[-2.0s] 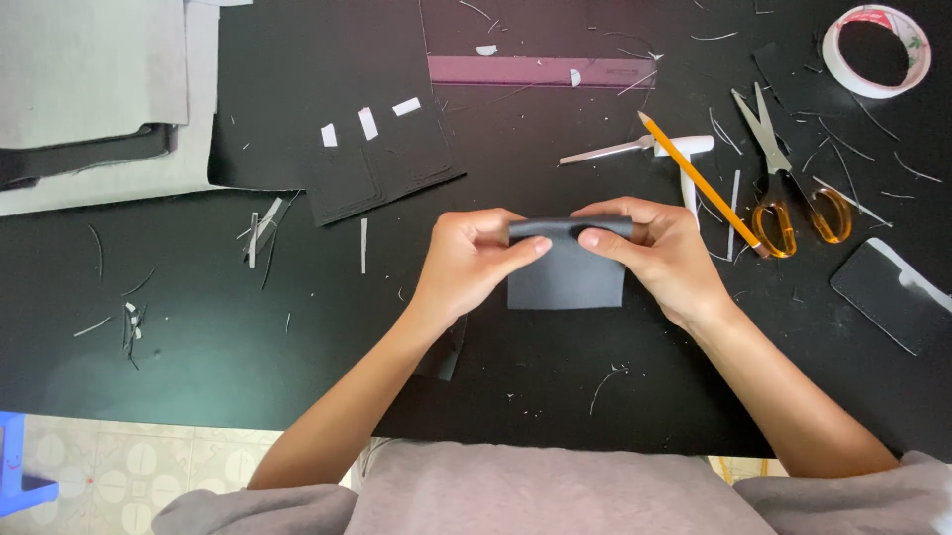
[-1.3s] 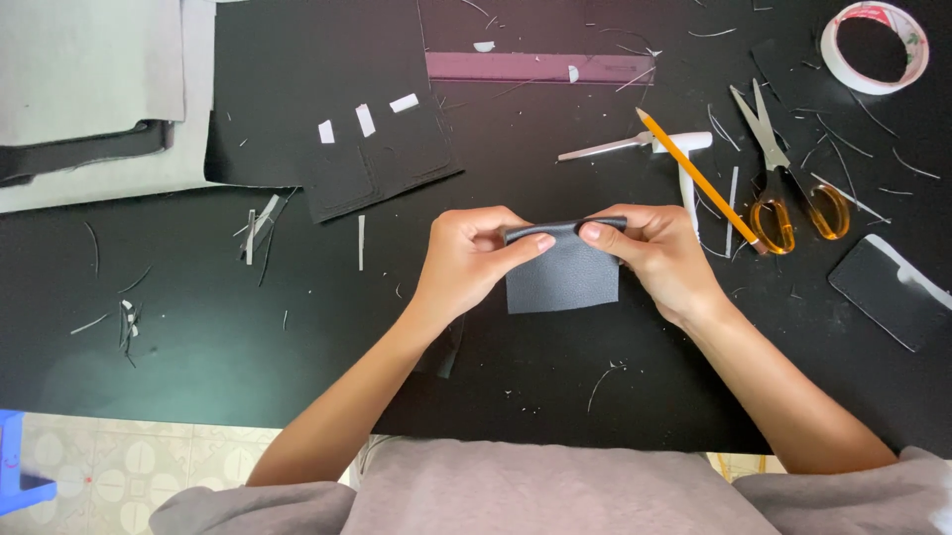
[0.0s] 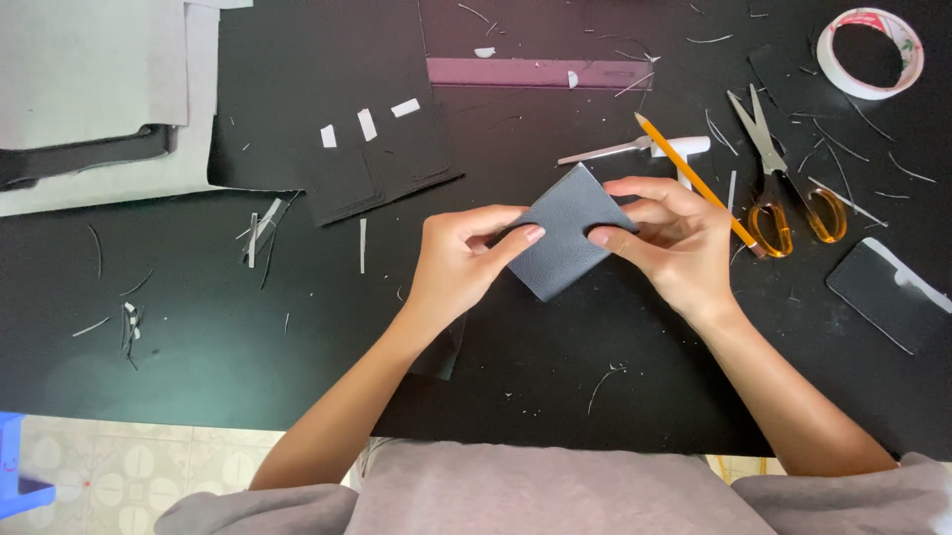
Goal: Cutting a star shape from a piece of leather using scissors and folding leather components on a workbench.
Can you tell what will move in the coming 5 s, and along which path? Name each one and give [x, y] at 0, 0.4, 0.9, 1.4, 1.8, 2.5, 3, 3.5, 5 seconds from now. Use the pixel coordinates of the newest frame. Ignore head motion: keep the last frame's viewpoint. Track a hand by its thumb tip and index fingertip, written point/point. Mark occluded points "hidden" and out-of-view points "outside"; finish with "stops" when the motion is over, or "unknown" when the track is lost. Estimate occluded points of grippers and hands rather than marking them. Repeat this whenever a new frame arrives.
black leather rectangle with gray backing: [567, 233] [574, 267] [570, 245] [575, 226] [593, 221] [580, 200] [579, 195] [564, 219] [576, 245]
left hand: [538, 233]/[540, 202] [545, 268]/[547, 266] [539, 254]/[526, 262] [536, 215]/[554, 211] [529, 219]/[532, 200] [516, 209]/[516, 177] [510, 204]/[509, 174] [548, 234]/[547, 205] [545, 254]/[553, 241]
right hand: [585, 231]/[602, 187] [594, 222]/[593, 209] [603, 216]/[601, 218] [633, 186]/[602, 167] [698, 147]/[617, 190] [727, 138]/[630, 171] [702, 174]/[638, 176] [599, 220]/[605, 163] [620, 192]/[605, 216]

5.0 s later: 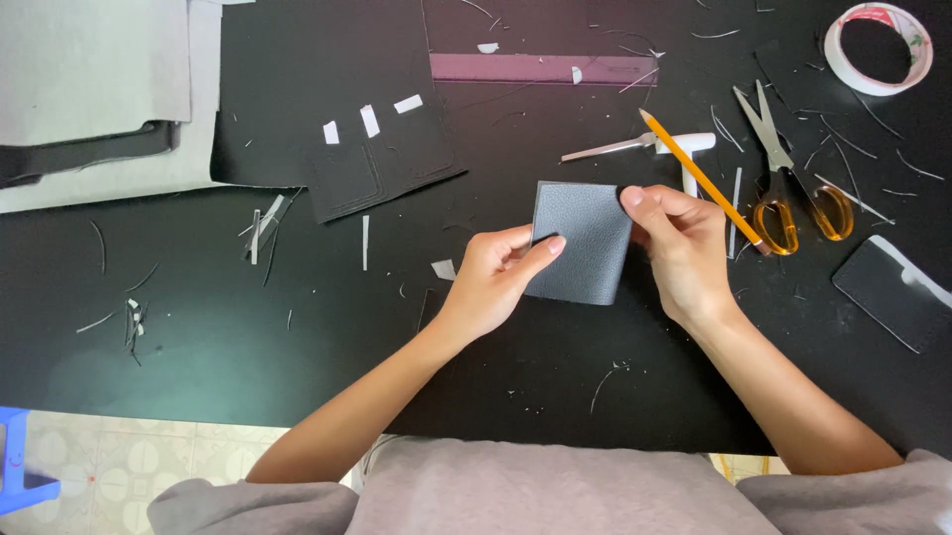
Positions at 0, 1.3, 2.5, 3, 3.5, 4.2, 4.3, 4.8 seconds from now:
black leather rectangle with gray backing: [580, 242] [594, 206] [572, 229] [565, 213] [578, 208] [579, 221] [576, 220] [572, 219]
left hand: [548, 252]/[557, 238] [583, 273]/[579, 203] [552, 239]/[536, 201] [541, 218]/[531, 183] [572, 265]/[577, 207] [575, 273]/[577, 232] [569, 255]/[569, 215] [532, 216]/[530, 164]
right hand: [625, 189]/[609, 212] [593, 241]/[590, 214] [595, 210]/[603, 224] [590, 208]/[596, 183] [608, 220]/[601, 205] [596, 225]/[593, 198] [596, 228]/[590, 193] [586, 255]/[585, 190]

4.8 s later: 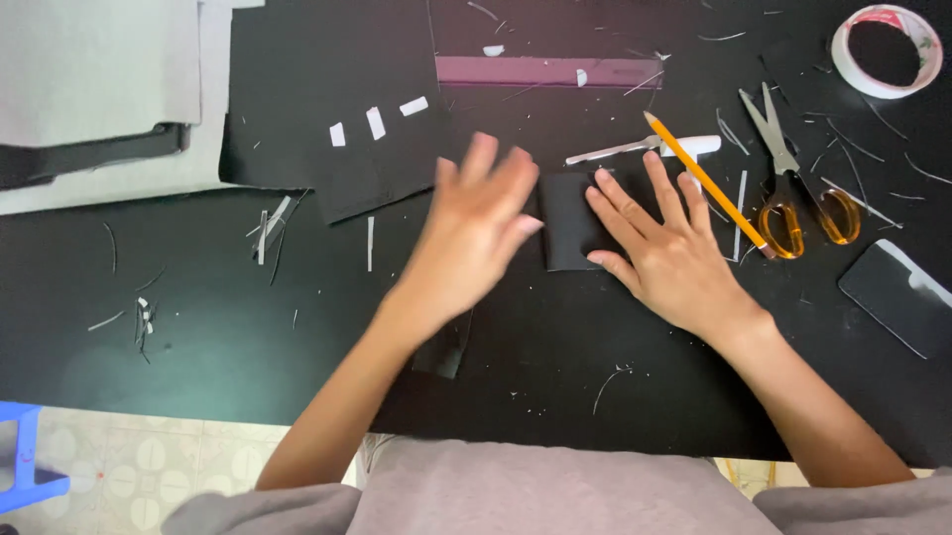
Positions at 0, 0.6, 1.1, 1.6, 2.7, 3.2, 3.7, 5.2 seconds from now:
small black leather star: hidden hidden [465, 219] [548, 217] [582, 200] [587, 193] stops
left hand: [536, 218]/[534, 167] [459, 212]/[454, 212] [462, 221]/[452, 223] [541, 223]/[523, 186] [569, 217]/[572, 218] [562, 228]/[573, 215] [561, 232]/[575, 215] [555, 248]/[564, 221]
right hand: [590, 258]/[589, 193] [608, 241]/[604, 201] [605, 245]/[606, 205] [607, 247]/[605, 205] [605, 240]/[607, 227] [605, 238]/[608, 223] [609, 237]/[617, 223] [603, 238]/[610, 218]

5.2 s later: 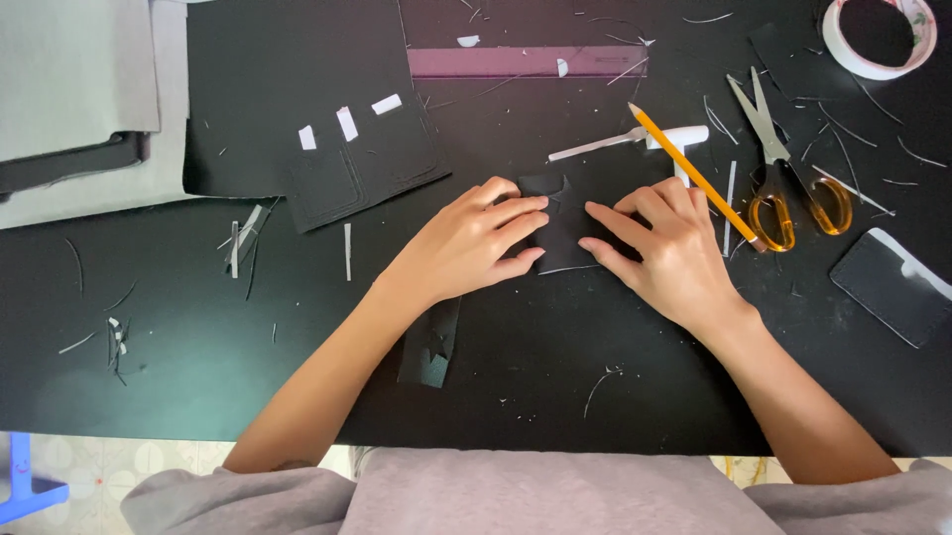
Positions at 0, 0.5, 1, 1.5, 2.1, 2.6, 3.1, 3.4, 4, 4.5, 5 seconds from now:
small black leather star: hidden hidden [462, 252] [458, 254] [557, 236] [566, 238] stops
left hand: [539, 250]/[548, 221] [505, 219]/[505, 201] [426, 299]/[421, 266] [443, 262]/[443, 253] [542, 246]/[541, 223] [544, 243]/[551, 239] [541, 256]/[550, 248] [532, 262]/[550, 241] [535, 267]/[555, 249] [546, 280]/[552, 256] [541, 275]/[554, 252]
right hand: [588, 238]/[595, 217] [608, 225]/[608, 198] [607, 229]/[604, 209] [609, 234]/[604, 219] [607, 237]/[600, 223] [595, 249]/[589, 247] [594, 248]/[589, 246] [592, 252]/[589, 253] [592, 257]/[588, 257] [591, 260]/[588, 250] [594, 259]/[587, 245]

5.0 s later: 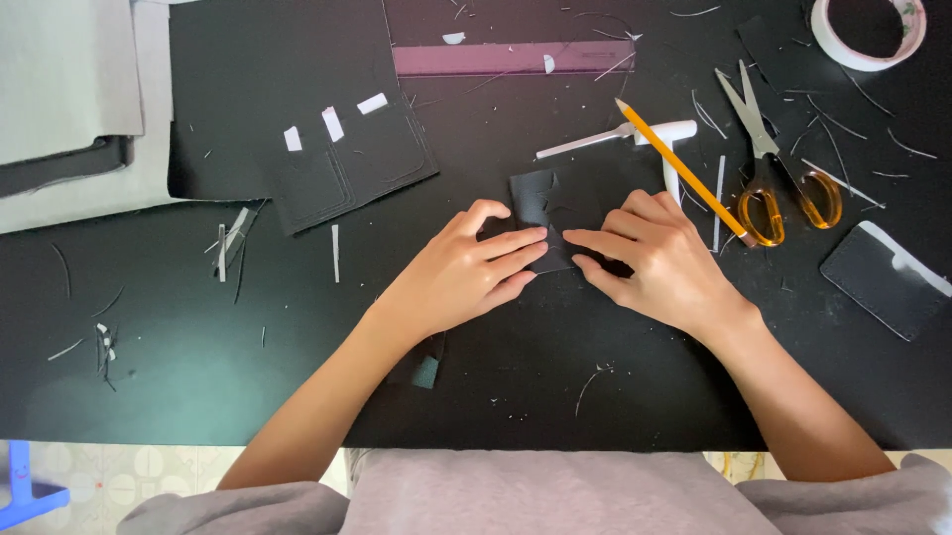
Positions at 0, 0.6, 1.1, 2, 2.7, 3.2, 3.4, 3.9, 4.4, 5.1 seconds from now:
left hand: [529, 274]/[541, 251] [528, 271]/[541, 252] [528, 272]/[542, 253] [515, 255]/[528, 243] [517, 252]/[529, 244] [517, 257]/[528, 247] [516, 258]/[527, 248] [517, 254]/[529, 244] [507, 233]/[516, 211] [534, 246]/[520, 222]
right hand: [582, 257]/[575, 243] [559, 262]/[572, 218] [563, 271]/[574, 235] [584, 241]/[583, 246] [625, 211]/[613, 218] [605, 216]/[610, 230] [608, 213]/[611, 226] [611, 183]/[609, 150] [568, 198]/[586, 133] [551, 212]/[574, 136]

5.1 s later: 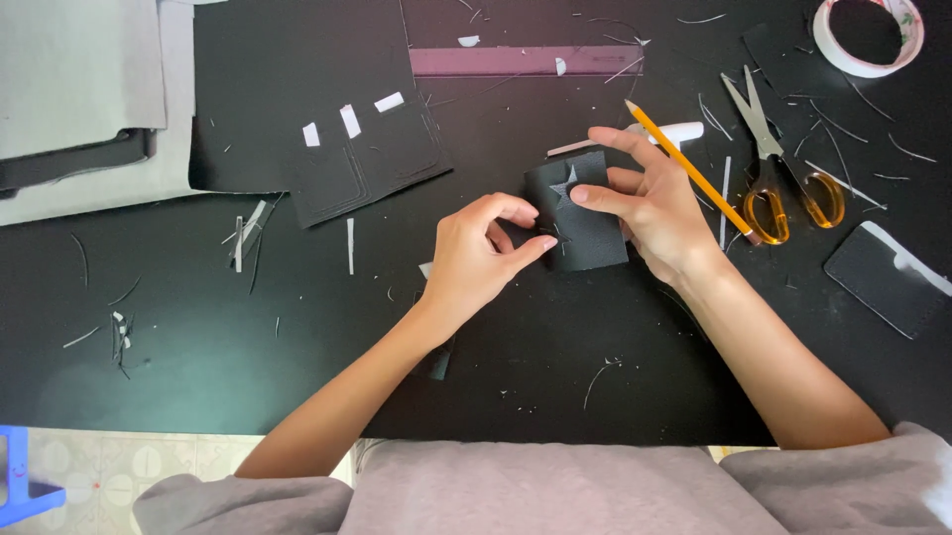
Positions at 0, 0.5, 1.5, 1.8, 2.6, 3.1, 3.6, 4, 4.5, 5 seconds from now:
black leather rectangle with gray backing: [579, 213] [575, 214] [575, 241] [566, 240] [563, 241] [560, 241] [561, 237] [552, 233] stops
small black leather star: [568, 187] [570, 189] [603, 204] [590, 210] stops
small black leather star: [555, 235] [478, 215] [438, 218] [438, 218] [438, 218] [438, 218] [438, 218] hidden hidden hidden
left hand: [547, 239]/[534, 216] [471, 216]/[465, 200] [554, 266]/[562, 248] [537, 265]/[554, 249] [574, 309]/[588, 240] [574, 306]/[588, 239] [553, 258]/[539, 249] [505, 206]/[499, 215] [464, 170]/[464, 185] [461, 168]/[461, 184]
right hand: [565, 205]/[587, 134] [573, 198]/[592, 133] [613, 213]/[626, 161] [630, 215]/[621, 193] [628, 219]/[611, 200] [630, 226]/[611, 221] [676, 194]/[646, 191] [759, 149]/[745, 136] [686, 166]/[703, 165] [735, 125]/[740, 123]

